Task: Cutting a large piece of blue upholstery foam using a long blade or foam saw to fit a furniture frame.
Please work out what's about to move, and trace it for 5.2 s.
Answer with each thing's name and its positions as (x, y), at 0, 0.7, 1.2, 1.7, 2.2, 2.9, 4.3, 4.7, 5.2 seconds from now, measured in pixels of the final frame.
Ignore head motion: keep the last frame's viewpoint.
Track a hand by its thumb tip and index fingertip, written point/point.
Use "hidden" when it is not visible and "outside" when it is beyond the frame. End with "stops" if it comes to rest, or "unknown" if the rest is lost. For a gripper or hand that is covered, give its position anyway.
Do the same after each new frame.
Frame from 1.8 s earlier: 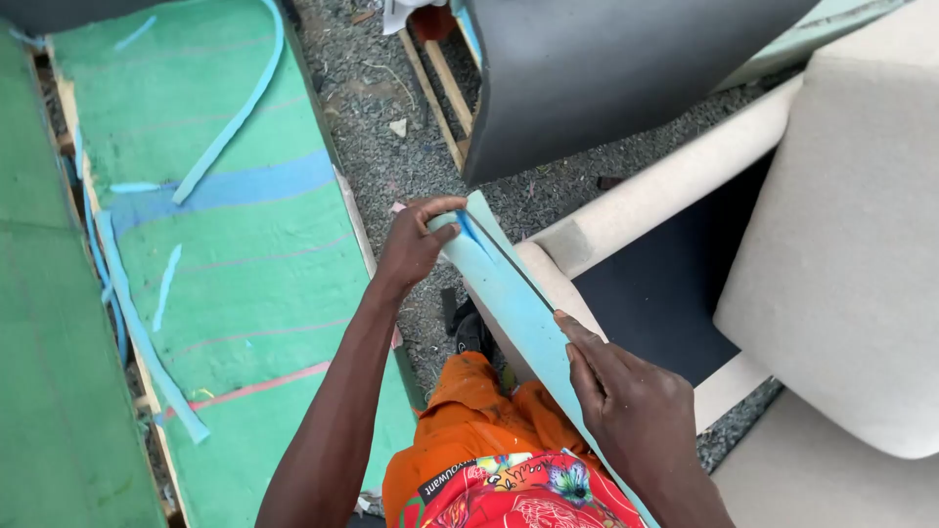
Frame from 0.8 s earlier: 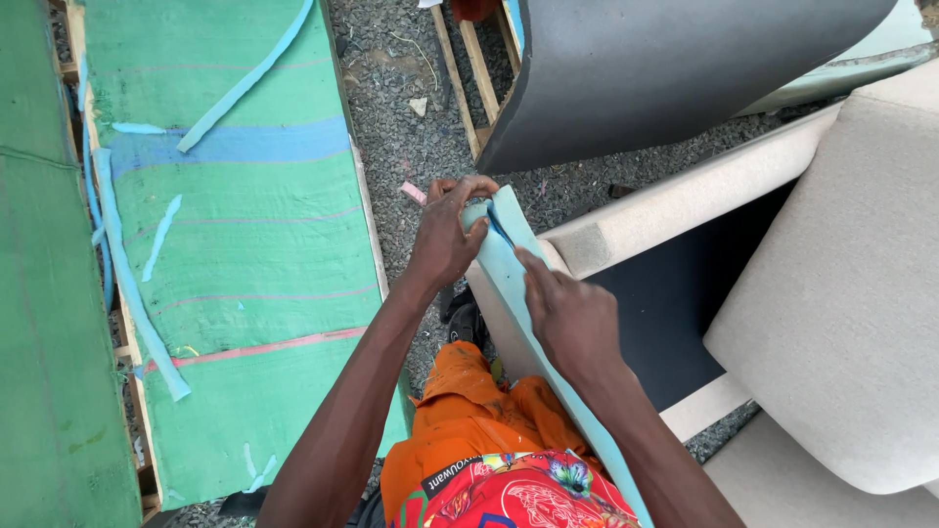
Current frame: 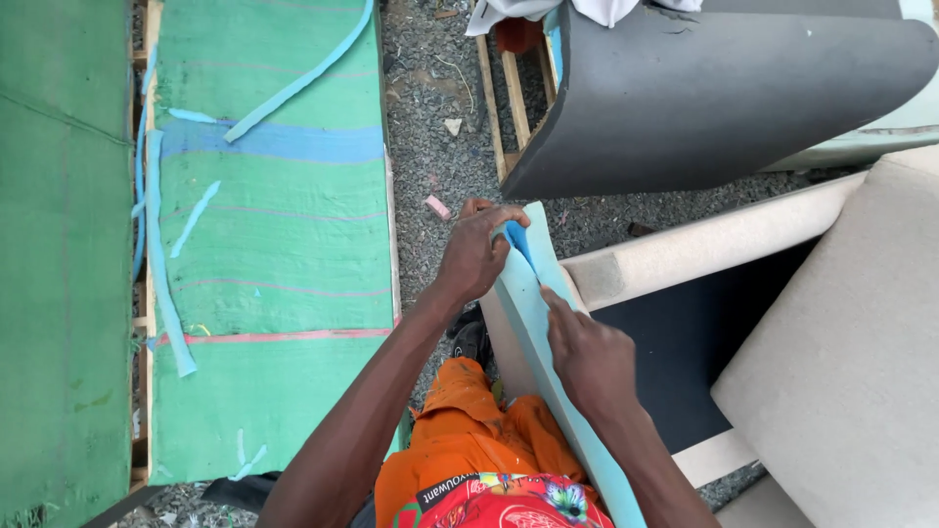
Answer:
large blue foam slab: (575, 418) (597, 417) (642, 460) (642, 445) (630, 432) (634, 432) (656, 448) (652, 445) (657, 438)
long blade with wrapped handle: (537, 282) (582, 316) (587, 303) (576, 293) (611, 355) (656, 421) (709, 499) (731, 527) (724, 519)
left hand: (494, 245)/(521, 225) (561, 252)/(560, 240) (581, 257)/(556, 251) (550, 257)/(573, 242) (539, 262)/(572, 240) (570, 278)/(562, 253) (599, 361)/(622, 333) (608, 358)/(633, 332) (700, 480)/(677, 492)
right hand: (556, 321)/(549, 287) (610, 357)/(601, 325) (613, 335)/(596, 308) (598, 323)/(582, 299) (637, 392)/(618, 366) (682, 458)/(663, 427) outside/(723, 500) outside outside/(736, 525)

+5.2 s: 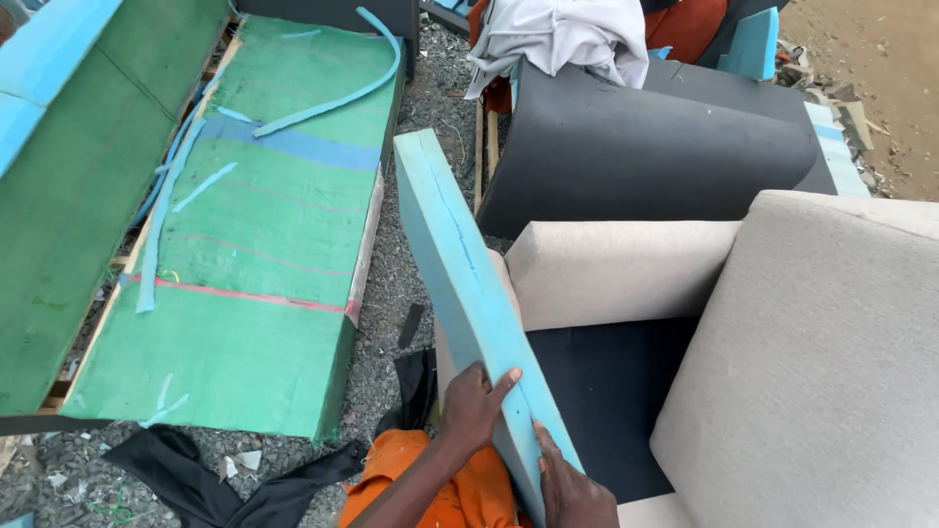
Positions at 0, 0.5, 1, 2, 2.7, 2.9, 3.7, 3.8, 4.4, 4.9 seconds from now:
large blue foam slab: (484, 330) (499, 271) (485, 270) (489, 319) (499, 323) (503, 322) (495, 364) (498, 362) (496, 364) (504, 365)
long blade with wrapped handle: (533, 419) (510, 340) (499, 334) (511, 405) (535, 466) (533, 463) (526, 464) (529, 494) outside outside
left hand: (515, 373)/(498, 393) (500, 300)/(475, 283) (498, 309)/(504, 304) (498, 315)/(510, 307) (501, 311)/(511, 303) (516, 347)/(516, 321) (525, 436)/(536, 415) (519, 438)/(532, 416) (524, 431)/(536, 409) (525, 431)/(539, 407)
right hand: (545, 464)/(543, 426) (513, 381)/(521, 348) (503, 370)/(510, 337) (518, 444)/(520, 412) (547, 516)/(547, 481) (543, 511)/(545, 473) (536, 508)/(539, 471) outside/(545, 515) outside outside

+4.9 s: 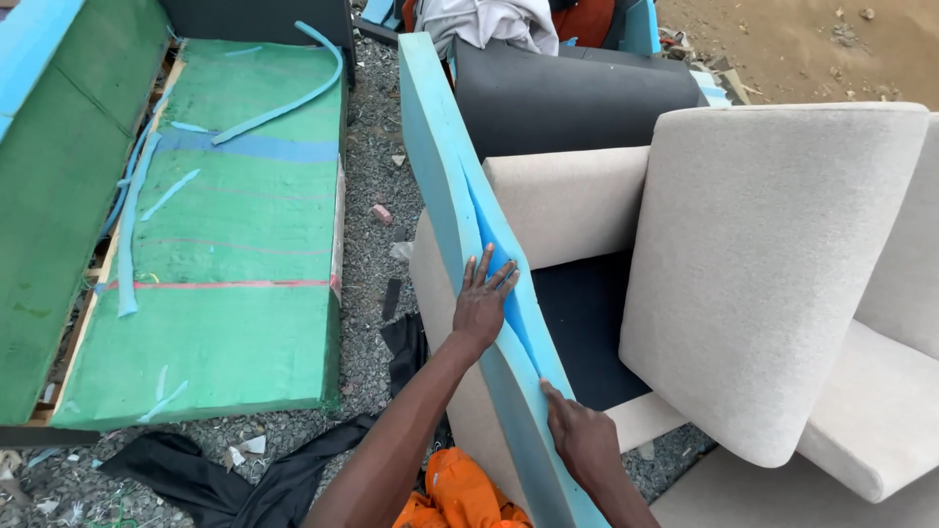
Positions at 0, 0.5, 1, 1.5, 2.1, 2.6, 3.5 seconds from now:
large blue foam slab: (481, 242) (481, 251) (477, 266) (503, 298) (515, 328) (516, 319) (443, 290)
long blade with wrapped handle: (538, 375) (546, 399) (554, 423) (563, 426) (602, 510) (643, 471) (597, 398)
left hand: (507, 292)/(515, 273) (497, 302)/(509, 279) (547, 383)/(537, 374) (541, 387)/(555, 369) (545, 391)/(557, 372) (544, 387)/(560, 368) (506, 400)/(523, 380)
right hand: (553, 411)/(549, 381) (567, 452)/(560, 421) (563, 447)/(577, 447) (574, 464)/(587, 460) outside outside (604, 483)/(602, 500)

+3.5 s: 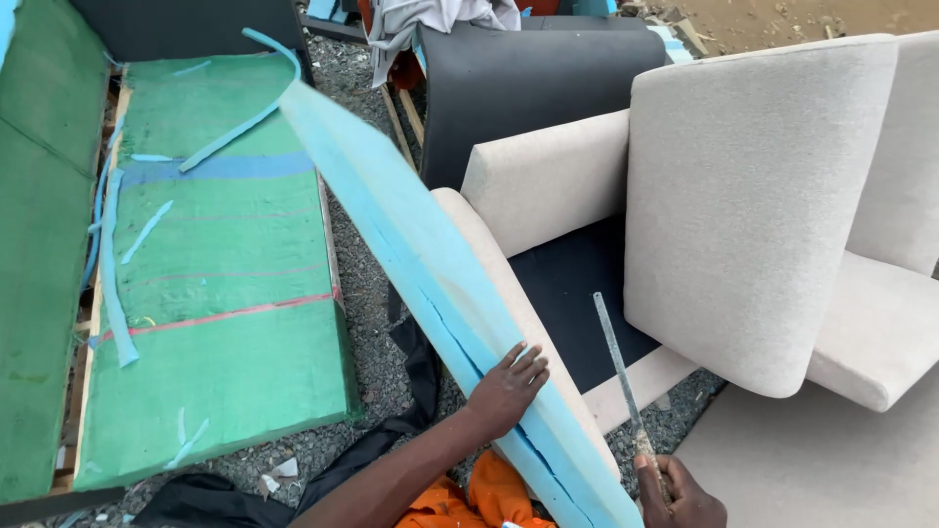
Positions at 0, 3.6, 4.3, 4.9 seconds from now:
large blue foam slab: (445, 293) (544, 274) (525, 233) (546, 242)
long blade with wrapped handle: (621, 374) (796, 439) (737, 286) (756, 321)
left hand: (529, 392)/(543, 369) (520, 375)/(529, 373) (509, 352)/(499, 326) (531, 343)/(539, 329)
right hand: (644, 458)/(643, 474) (727, 412)/(707, 437) (679, 281)/(678, 301) (696, 311)/(691, 328)

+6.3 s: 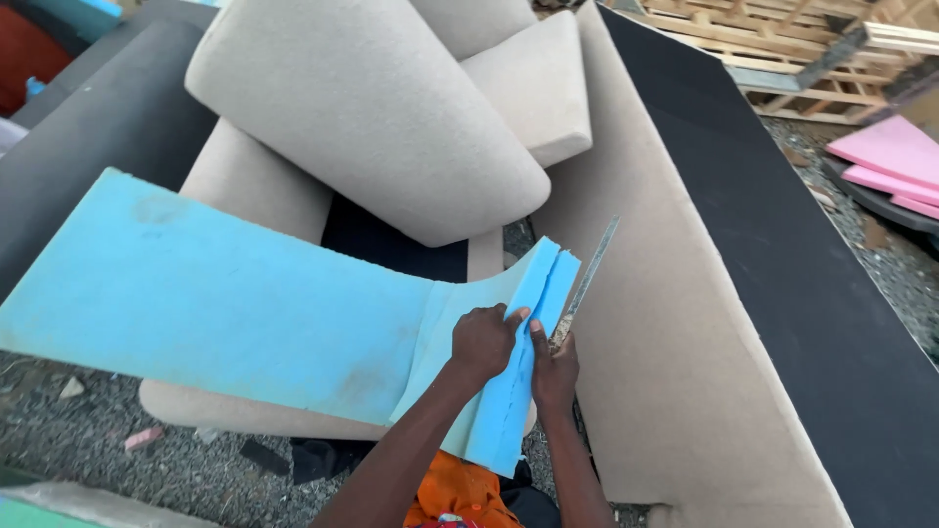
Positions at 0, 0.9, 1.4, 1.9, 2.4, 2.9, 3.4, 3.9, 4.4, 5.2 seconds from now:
large blue foam slab: (323, 323) (288, 314) (276, 312) (270, 317) (269, 322) (272, 322) (272, 325) (279, 313) (280, 326) (285, 317)
long blade with wrapped handle: (584, 286) (539, 318) (536, 319) (505, 366) (499, 436) (483, 454) (498, 347) (478, 383) (474, 419) (478, 433)
left hand: (524, 311)/(500, 318) (512, 318)/(497, 338) (511, 315)/(499, 326) (506, 316)/(490, 335) (502, 308)/(485, 337) (491, 284)/(476, 316) (484, 287)/(464, 322) (473, 288)/(442, 318) (464, 286)/(436, 316) (455, 288)/(434, 320)
right hand: (533, 319)/(569, 335) (521, 378)/(526, 396) (528, 358)/(528, 379) (500, 411)/(504, 427) (495, 480)/(503, 504) (477, 501)/(482, 522) (489, 408)/(488, 434) (471, 420)/(475, 440) (463, 461)/(467, 481) (465, 497)/(472, 504)

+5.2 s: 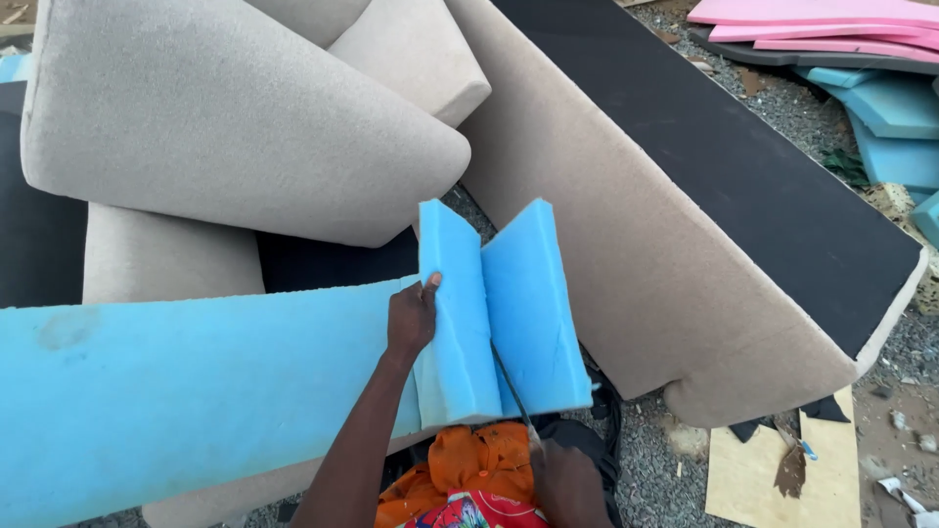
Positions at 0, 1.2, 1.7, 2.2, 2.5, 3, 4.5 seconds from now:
large blue foam slab: (286, 381) (295, 385) (305, 366) (319, 377) (310, 382) (313, 379) (291, 355)
long blade with wrapped handle: (514, 393) (505, 320) (494, 369) (525, 377) (485, 328) (527, 413) (469, 334)
left hand: (436, 276)/(429, 315) (406, 288)/(404, 325) (398, 291)/(404, 320) (395, 290)/(395, 326) (389, 293)/(391, 324) (371, 303)/(371, 336) (323, 297)/(341, 315)
right hand: (531, 451)/(539, 454) (521, 390)/(531, 391) (501, 397)/(510, 406) (546, 440)/(557, 456) (499, 365)/(508, 383) (552, 479)/(566, 493) (482, 373)/(485, 387)

